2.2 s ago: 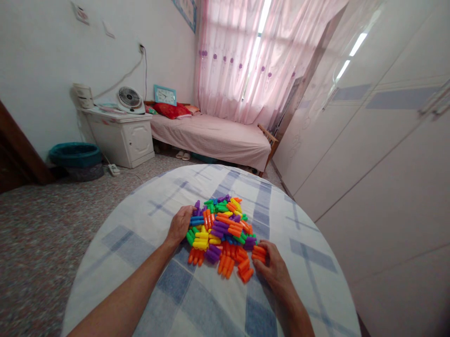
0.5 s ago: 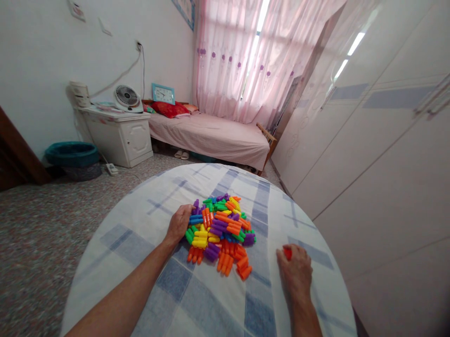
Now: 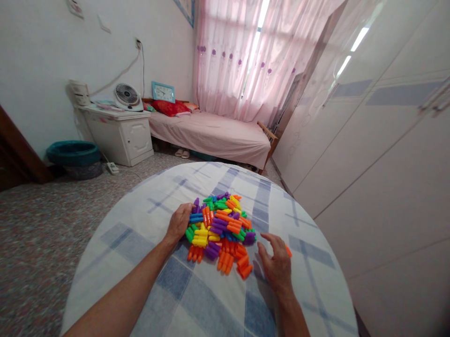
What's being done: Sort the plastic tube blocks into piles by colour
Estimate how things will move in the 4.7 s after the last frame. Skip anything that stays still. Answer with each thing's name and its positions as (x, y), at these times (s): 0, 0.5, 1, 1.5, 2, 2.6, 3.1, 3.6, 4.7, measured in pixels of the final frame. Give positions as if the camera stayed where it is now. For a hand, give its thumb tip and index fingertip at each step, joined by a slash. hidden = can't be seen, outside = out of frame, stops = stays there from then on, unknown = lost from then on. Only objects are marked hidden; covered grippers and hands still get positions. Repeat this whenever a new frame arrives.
orange stepped tube block: (244, 268) (243, 266) (270, 254) (296, 244) hidden hidden (289, 249) stops
purple three-tube block: (250, 239) (250, 239) (250, 239) (250, 239) (250, 239) (250, 239) hidden hidden (297, 245)
right hand: (261, 245)/(260, 237) (245, 255)/(241, 250) (245, 257)/(242, 248) (292, 243)/(298, 240) (282, 245)/(289, 236) (280, 241)/(288, 233) (246, 212)/(242, 209) unknown

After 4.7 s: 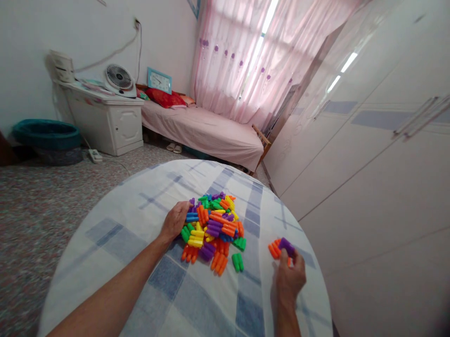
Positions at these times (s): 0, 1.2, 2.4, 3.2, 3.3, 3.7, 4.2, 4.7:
purple three-tube block: (287, 247) (266, 260) (236, 250) (234, 265) stops
orange tube block: (240, 228) (240, 228) (240, 227) (242, 239) (242, 240) (267, 236) (286, 242) (275, 235)
left hand: (189, 204)/(195, 208) (188, 204)/(194, 208) (189, 204)/(194, 207) (178, 198)/(184, 200) stops
right hand: (284, 250)/(289, 247) (270, 249)/(283, 245) (241, 233)/(244, 223) (239, 243)/(239, 229) (240, 244)/(238, 231) (266, 240)/(265, 231) (284, 242)/(286, 237) (276, 235)/(275, 230)

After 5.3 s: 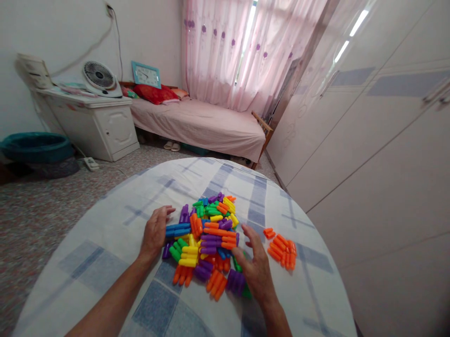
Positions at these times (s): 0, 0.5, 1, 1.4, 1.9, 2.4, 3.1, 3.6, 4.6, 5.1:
long orange tube block: (222, 234) (239, 232) (285, 238) (284, 238) (281, 235) (281, 235) (281, 235) (281, 235) (281, 235) hidden
orange tube block: (224, 264) (224, 264) (224, 264) (224, 264) (222, 264) (238, 255) (290, 249) (288, 250) (288, 250) hidden
orange tube block: hidden hidden hidden hidden hidden hidden hidden hidden (237, 245) (264, 235)
long purple tube block: (211, 244) (211, 244) (211, 244) (211, 244) (211, 244) (211, 244) (211, 244) (211, 244) (225, 263) (224, 276)
right hand: (238, 247)/(241, 228) (250, 244)/(253, 231) (288, 243)/(294, 241) (281, 242)/(290, 235) (228, 266)/(227, 250) (239, 261)/(240, 235) (283, 244)/(287, 237) (236, 253)/(232, 238) (236, 253)/(236, 237) (264, 241)/(271, 230)

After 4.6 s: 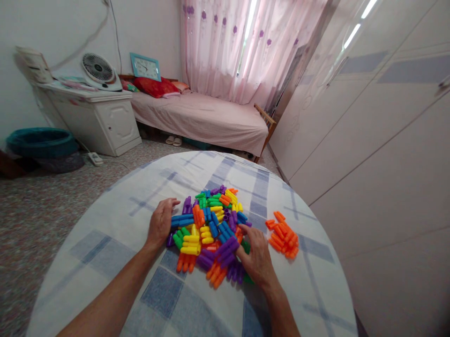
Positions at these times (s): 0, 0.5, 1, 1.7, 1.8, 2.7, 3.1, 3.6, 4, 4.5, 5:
orange tube block: (239, 235) (266, 226) (275, 222) (263, 221) (264, 223) (273, 222) (273, 222) (273, 222) (273, 222) (273, 222) hidden
orange tube block: (198, 216) (198, 216) (198, 216) (198, 216) (198, 216) (198, 216) (200, 217) (297, 222) (297, 225) (297, 229) (297, 229)
long purple tube block: (227, 252) (226, 264) stops
right hand: (238, 242)/(238, 227) (266, 232)/(273, 221) (275, 232)/(280, 224) (258, 225)/(261, 213) (262, 227)/(263, 217) (205, 227)/(206, 217) (206, 217)/(204, 212) (306, 226)/(303, 223) unknown

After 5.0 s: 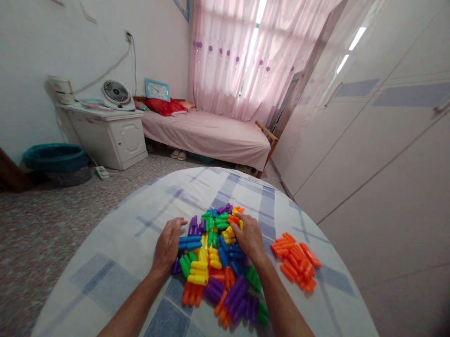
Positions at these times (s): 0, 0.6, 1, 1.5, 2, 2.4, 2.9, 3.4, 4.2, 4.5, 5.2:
small orange tube block: (233, 220) (233, 222) (279, 227) (292, 239) hidden hidden hidden hidden hidden hidden hidden
small orange tube block: (239, 210) (239, 210) (239, 210) (239, 210) (239, 210) (242, 212) (310, 237) (310, 245) (313, 249) stops
orange three-tube block: (224, 315) (224, 315) (224, 315) (224, 315) (224, 315) (224, 315) (224, 315) (224, 315) (223, 314) (222, 310) (246, 288)
long purple tube block: (236, 296) (236, 296) (236, 296) (236, 296) (236, 296) (236, 296) (236, 296) (236, 296) (235, 298) (233, 310) (240, 302)
right hand: (233, 223)/(233, 216) (233, 226)/(234, 223) (275, 229)/(276, 224) (290, 236)/(289, 230) unknown

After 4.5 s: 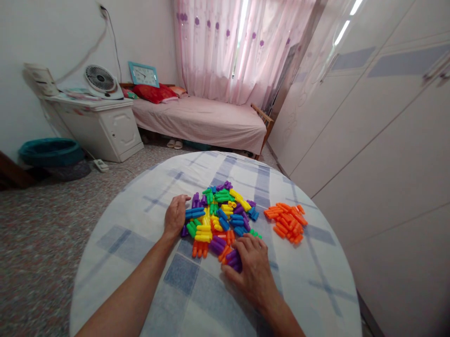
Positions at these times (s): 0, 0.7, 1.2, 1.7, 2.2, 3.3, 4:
purple three-tube block: (249, 257) (249, 257) (249, 257) (249, 257) (249, 257) (249, 257) (239, 243)
orange three-tube block: (225, 258) (244, 240) (281, 222) (288, 219) (289, 221) hidden hidden
orange tube block: (230, 237) (230, 237) (230, 237) (230, 237) (229, 238) (279, 224) hidden
green three-tube block: (256, 235) (256, 235) (256, 235) (256, 235) (256, 235) (256, 235) (247, 228)
long purple tube block: (234, 259) (240, 254) (244, 250) (244, 250) (244, 250) (244, 250) (230, 242)
right hand: (226, 266)/(229, 247) (244, 250)/(245, 232) (278, 228)/(282, 216) (281, 220)/(285, 209) (230, 242)/(225, 231) (278, 227)/(278, 217) (255, 218)/(259, 210)

